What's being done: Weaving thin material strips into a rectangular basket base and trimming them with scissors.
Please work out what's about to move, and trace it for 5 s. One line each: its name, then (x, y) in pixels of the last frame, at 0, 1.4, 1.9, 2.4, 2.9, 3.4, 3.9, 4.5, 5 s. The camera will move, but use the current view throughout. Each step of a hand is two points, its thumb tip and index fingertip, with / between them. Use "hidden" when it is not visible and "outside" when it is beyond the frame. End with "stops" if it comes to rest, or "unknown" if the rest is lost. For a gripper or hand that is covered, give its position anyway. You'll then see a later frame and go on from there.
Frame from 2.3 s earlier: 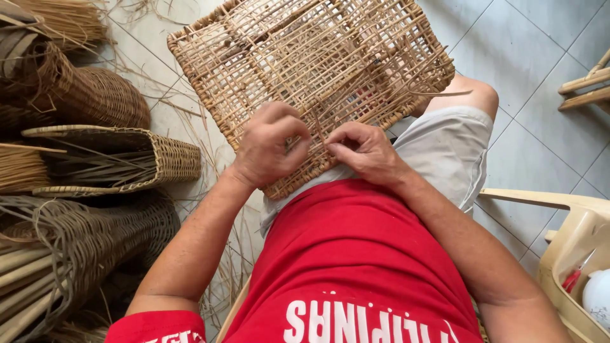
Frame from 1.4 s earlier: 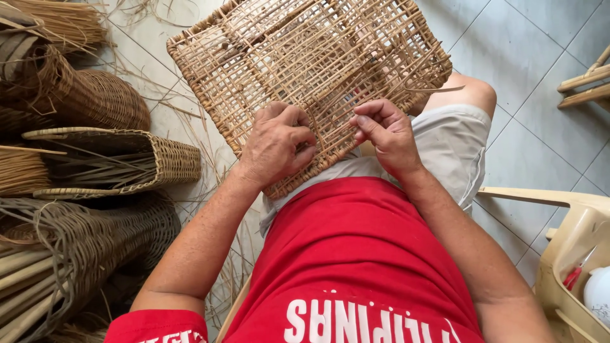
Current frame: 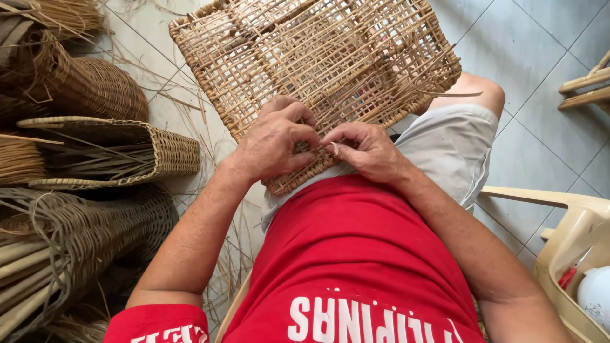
left hand: (314, 159)/(313, 149) (320, 146)/(312, 153) (318, 150)/(309, 154) (317, 146)/(318, 138) (327, 131)/(318, 131) (326, 125)/(315, 131) (325, 142)/(318, 138) (320, 148)/(310, 154) (317, 149)/(311, 154)
right hand: (328, 149)/(323, 146) (350, 136)/(343, 131) (339, 139)/(332, 135) (327, 139)/(324, 145) (327, 143)/(324, 148) (331, 143)/(331, 155) (337, 137)/(342, 151) (345, 124)/(335, 140) (338, 140)/(331, 151)

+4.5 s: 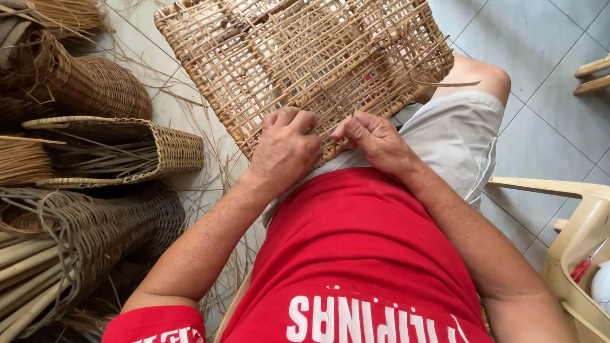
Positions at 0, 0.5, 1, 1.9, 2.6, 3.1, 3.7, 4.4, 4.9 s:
rectangular woven basket base: (304, 63) (309, 66) (311, 66) (304, 66) (317, 66) stops
left hand: (320, 143)/(310, 150) (317, 144)/(311, 149) (313, 138)/(310, 140) (290, 120)/(298, 121) (284, 172)/(284, 151) (317, 153)/(307, 147) (319, 148)/(311, 146) (320, 148)/(312, 149) (313, 141)/(309, 145)
right hand: (344, 118)/(335, 135) (337, 135)/(331, 145) (336, 128)/(334, 123) (347, 125)/(344, 118) (344, 126)/(342, 117) (343, 126)/(341, 117) (340, 126)/(337, 118) (338, 126)/(336, 114) (336, 130)/(335, 117)

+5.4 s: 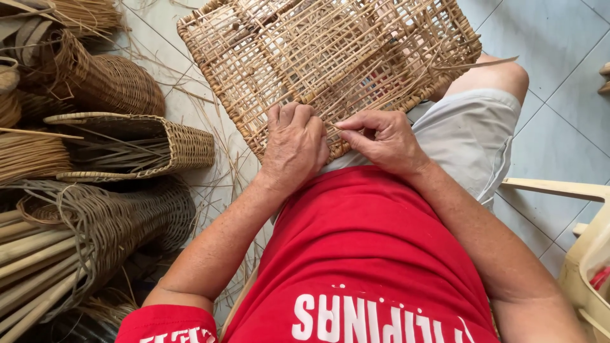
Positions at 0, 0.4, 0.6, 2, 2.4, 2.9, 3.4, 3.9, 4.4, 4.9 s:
rectangular woven basket base: (329, 60) (330, 60) (330, 60) (318, 62) (322, 62) (324, 62) (323, 60) (315, 59) (331, 60) (332, 63)
thin weaving strip: (385, 100) (386, 102) (388, 102) (391, 96) (436, 79) (440, 80) (428, 83) (415, 96) (392, 101) (385, 94)
left hand: (322, 137)/(315, 134) (321, 136)/(315, 133) (319, 134)/(313, 135) (317, 123)/(318, 109) (335, 137)/(341, 94) (332, 131)/(325, 130) (322, 118)/(307, 126) (322, 110)/(305, 121) (311, 104)/(305, 82) (316, 106)/(311, 89)
right hand: (339, 133)/(336, 126) (338, 135)/(341, 137) (340, 134)/(343, 137) (338, 121)/(332, 131) (337, 133)/(331, 133) (339, 132)/(328, 133) (338, 129)/(329, 132) (346, 125)/(341, 124) (373, 116)/(387, 109) (323, 116)/(311, 112)

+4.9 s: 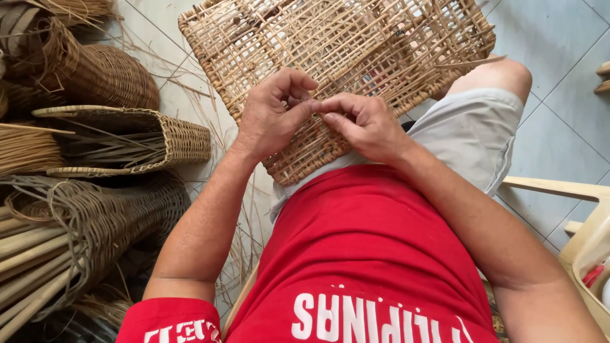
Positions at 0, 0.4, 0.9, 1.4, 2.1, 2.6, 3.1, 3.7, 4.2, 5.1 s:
rectangular woven basket base: (336, 57) (322, 55) (322, 55) (324, 56) (327, 56) (332, 56) (336, 54) (334, 56) stops
left hand: (319, 102)/(315, 84) (316, 118)/(313, 114) (327, 128)/(315, 129) (321, 121)/(313, 123) (317, 118)/(311, 123) (318, 120)/(312, 119) (318, 122)/(311, 121) (319, 121)/(313, 122) (321, 114)/(320, 123) (323, 104)/(328, 121)
right hand: (326, 113)/(314, 108) (333, 119)/(331, 120) (339, 120)/(338, 121) (342, 120)/(342, 123) (336, 114)/(338, 108) (343, 126)/(344, 125) (348, 129)/(353, 127) (336, 121)/(345, 121) stops

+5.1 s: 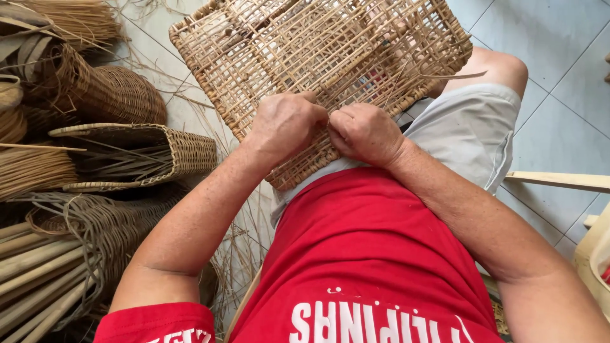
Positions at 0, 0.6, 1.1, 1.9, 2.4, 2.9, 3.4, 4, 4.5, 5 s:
rectangular woven basket base: (320, 63) (325, 66) (328, 65) (314, 62) (323, 63) (322, 61) (328, 56) (327, 60) (303, 60) (313, 58)
thin weaving strip: (383, 101) (382, 99) (385, 97) (386, 107) (381, 106) (383, 105) (385, 100) (378, 90) (360, 87) (365, 89)
left hand: (315, 112)/(322, 128) (315, 113)/(322, 127) (314, 114)/(308, 126) (288, 103)/(284, 108) (280, 92)/(276, 97) (287, 94)/(281, 94) (286, 91)/(280, 91) (285, 93)/(281, 92) (289, 103)/(283, 87) (291, 145)/(298, 126)
right hand: (328, 127)/(338, 129) (324, 127)/(336, 134) (322, 129)/(333, 130) (328, 129)/(321, 115) (325, 139)/(312, 125) (316, 144)/(311, 125) (322, 135)/(309, 125) (311, 126)/(305, 117) (300, 114)/(296, 112) (308, 119)/(305, 120)

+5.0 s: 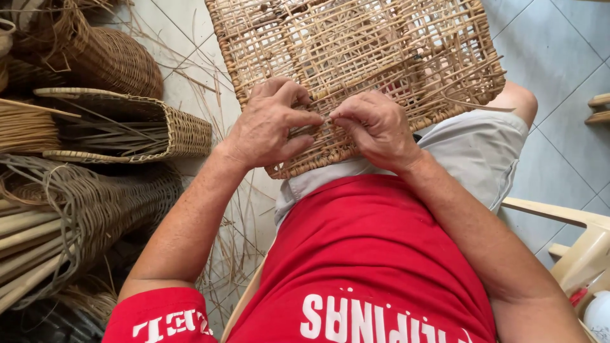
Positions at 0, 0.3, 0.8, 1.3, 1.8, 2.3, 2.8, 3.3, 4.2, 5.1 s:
thin weaving strip: (398, 96) (391, 95) (386, 99) (388, 100) (381, 102) (379, 103) (381, 104) (389, 99) (386, 99) (395, 102)
left hand: (312, 142)/(321, 124) (284, 104)/(300, 100) (282, 147)/(279, 131) (273, 150)/(277, 136) (267, 159)/(268, 142) (295, 143)/(294, 134) (324, 139)/(318, 135) (321, 137)/(318, 133) (328, 124)/(317, 124) (324, 123)/(315, 120)
right hand: (336, 118)/(333, 119) (336, 115)/(334, 118) (340, 113)/(337, 118) (344, 119)/(338, 119) (349, 116)/(343, 115) (351, 117)/(345, 117) (342, 121)/(341, 120) (334, 112)/(332, 115) (337, 118)/(334, 108) (339, 125)/(347, 127)

